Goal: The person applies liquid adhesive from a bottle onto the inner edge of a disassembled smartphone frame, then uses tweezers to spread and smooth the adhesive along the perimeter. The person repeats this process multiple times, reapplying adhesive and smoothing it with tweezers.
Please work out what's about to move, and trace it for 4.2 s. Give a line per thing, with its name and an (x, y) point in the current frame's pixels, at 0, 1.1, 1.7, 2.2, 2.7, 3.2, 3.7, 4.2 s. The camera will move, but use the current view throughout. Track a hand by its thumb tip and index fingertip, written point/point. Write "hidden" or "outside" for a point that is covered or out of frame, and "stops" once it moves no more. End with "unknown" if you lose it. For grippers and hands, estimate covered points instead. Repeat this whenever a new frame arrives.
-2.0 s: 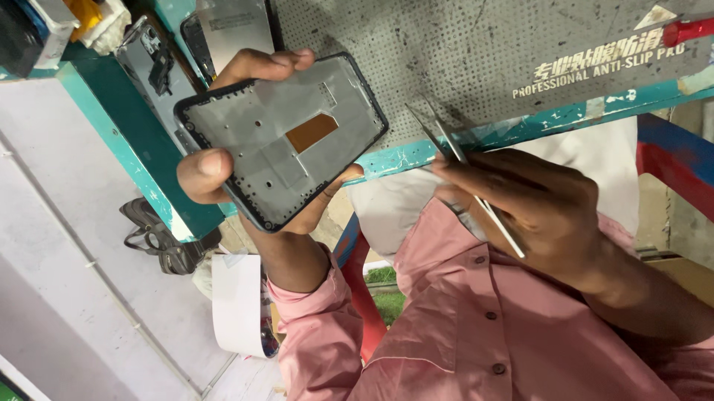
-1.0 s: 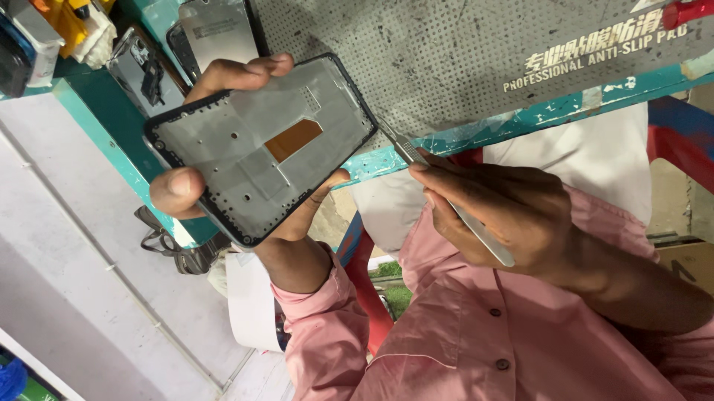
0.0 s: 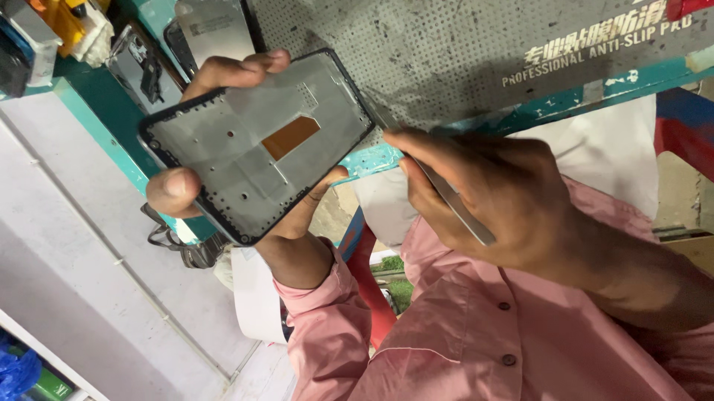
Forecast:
metal tweezers: (427, 172) (430, 184) (425, 178) (434, 172) (440, 174) (436, 171) (428, 157) (422, 138)
left hand: (332, 191)/(243, 82) (358, 168)/(209, 150) (360, 171)/(205, 163) (365, 170)/(205, 163) (366, 167)/(209, 162) (364, 167)/(207, 160) (367, 166)/(209, 154) (364, 165)/(208, 153)
right hand: (404, 176)/(396, 133) (429, 175)/(408, 156) (426, 171)/(399, 161) (432, 162)/(400, 151) (428, 160)/(406, 160) (416, 156)/(395, 151) (412, 142)/(394, 141) (408, 139)/(395, 133)

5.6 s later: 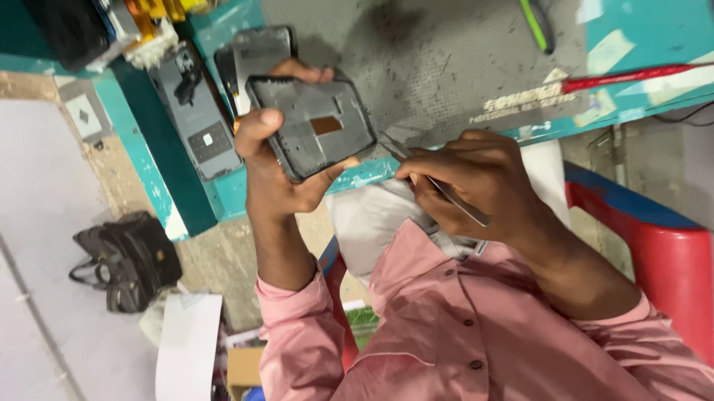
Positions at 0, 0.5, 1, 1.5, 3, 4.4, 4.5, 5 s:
grey smartphone frame with black rim: (312, 127) (239, 134) (238, 133) (238, 172) (212, 174) (250, 207) (249, 205) (257, 204)
metal tweezers: (433, 180) (433, 54) stops
green and black cleaning brush: (532, 18) (532, 18) (443, 122) (372, 205) (338, 277) (370, 210) (355, 219) (380, 204)
left hand: (363, 168)/(279, 114) (261, 200)/(195, 81) (196, 175)/(233, 77) (206, 219)/(258, 134) (213, 228)/(229, 135) (226, 296)/(308, 152) (232, 289)/(311, 148) (246, 284)/(312, 144)
right hand: (421, 178)/(412, 166) (501, 15)/outside outside (385, 187)/(363, 182) (363, 254)/(338, 240) (366, 227)/(369, 228) (353, 236)/(355, 236) (379, 220)/(391, 219)

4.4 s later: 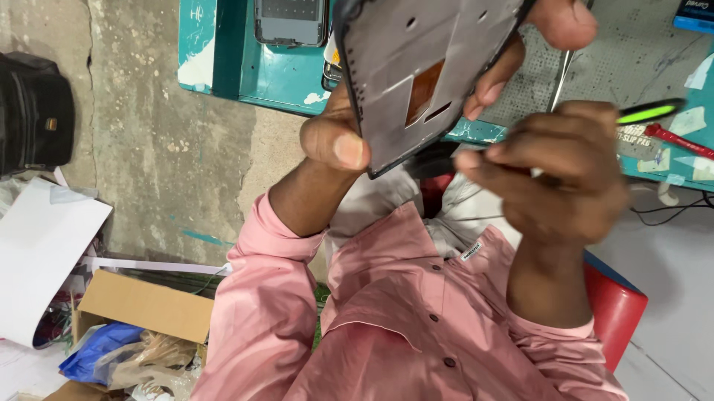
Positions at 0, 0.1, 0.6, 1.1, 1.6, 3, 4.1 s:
grey smartphone frame with black rim: (424, 67) (422, 65) (403, 76) (345, 73) (394, 248) (414, 275) (396, 267)
green and black cleaning brush: (547, 136) (519, 140) (550, 136) (664, 60) outside stops
left hand: (340, 156)/(503, 46) (346, 152)/(514, 42) (337, 162)/(491, 45) (337, 212)/outside (454, 310)/(357, 208) (485, 338)/(437, 281) (461, 344)/(405, 243)
right hand: (453, 169)/(465, 170) (430, 174)/(442, 173) (468, 169)/(489, 171) (614, 73)/(615, 59) (580, 109)/(589, 69) (524, 220)/(516, 202) (526, 224)/(514, 211)

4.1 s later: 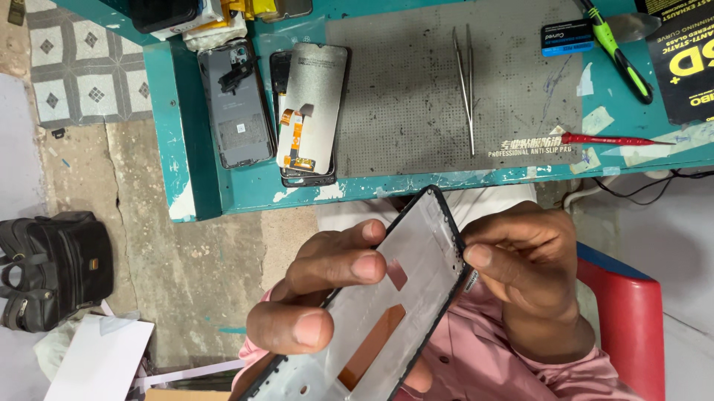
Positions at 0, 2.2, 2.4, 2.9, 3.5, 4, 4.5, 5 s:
grey smartphone frame with black rim: (363, 329) (312, 233) (317, 234) (317, 251) (315, 259) (312, 256) (304, 253) (303, 256)
dark bottle with needle tip: hidden hidden outside outside outside outside (493, 4) (494, 6)
left hand: (428, 387)/(322, 318) (363, 289)/(301, 159) (363, 299)/(301, 153) (276, 248)/(299, 189) (244, 267)/(284, 196) (334, 297)/(293, 193) (371, 306)/(283, 196) (354, 304)/(282, 198)

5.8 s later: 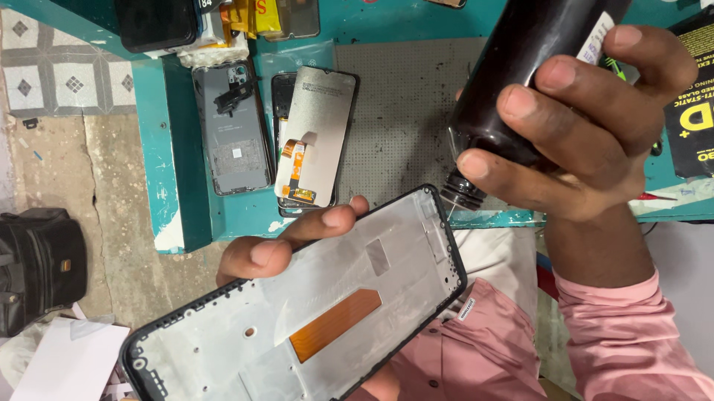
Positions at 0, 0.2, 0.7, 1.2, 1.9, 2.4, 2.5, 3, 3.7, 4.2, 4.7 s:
grey smartphone frame with black rim: (303, 323) (303, 325) (296, 319) (278, 313) (270, 303) (372, 194) (386, 175) (384, 146) (380, 157) (386, 191) (405, 222)
metal tweezers: (451, 132) (451, 132) (451, 132) (451, 132) (451, 132) (451, 132) (451, 132) (451, 132) (595, 196) (558, 231) (546, 218)
dark bottle with needle tip: (532, 72) (532, 72) (534, 84) (534, 96) (527, 93) (537, 25) (538, 15) outside hidden hidden hidden
left hand: (376, 400)/(278, 268) outside/(286, 270) (370, 399)/(271, 259) (359, 396)/(257, 237) (331, 396)/(257, 231) (425, 228)/(324, 169) (425, 211)/(350, 184) (414, 184)/(366, 120) (408, 199)/(367, 132) (397, 230)/(379, 158) (390, 305)/(403, 214)
right hand: (480, 126)/(465, 171) (479, 130)/(464, 170) (481, 117)/(467, 186) (483, 125)/(456, 209) (478, 121)/(475, 185) unknown

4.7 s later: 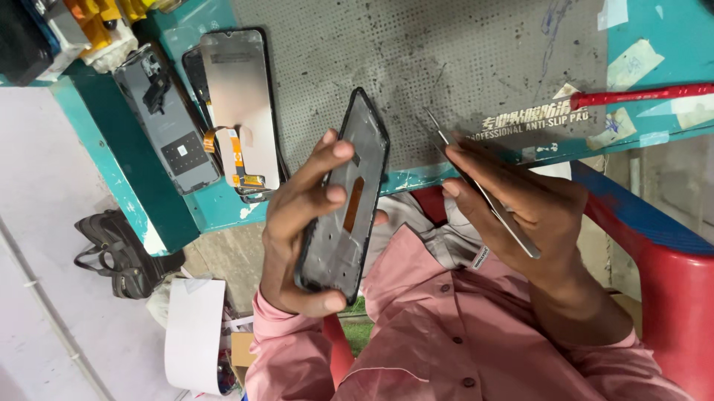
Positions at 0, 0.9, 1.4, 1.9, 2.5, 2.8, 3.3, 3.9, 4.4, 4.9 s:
grey smartphone frame with black rim: (345, 200) (300, 157) (313, 168) (352, 195) (302, 147) (308, 139) stops
metal tweezers: (483, 187) (455, 200) (455, 201) (457, 199) (440, 184) (452, 196) (446, 201) (420, 157) (418, 139) (433, 126)
left hand: (338, 294)/(339, 193) (300, 190)/(292, 119) (287, 207)/(311, 121) (353, 281)/(343, 170) (333, 190)/(262, 115) (377, 183)/(260, 130) (373, 181)/(257, 131) (368, 180)/(248, 129) (368, 179)/(250, 127) (368, 176)/(255, 126)
right hand: (451, 180)/(459, 147) (431, 197)/(435, 163) (428, 197)/(434, 162) (431, 199)/(429, 161) (416, 176)/(413, 147) (420, 184)/(417, 154) (414, 183)/(411, 153) (394, 149)/(386, 120) (397, 137)/(388, 107) (402, 106)/(392, 84)

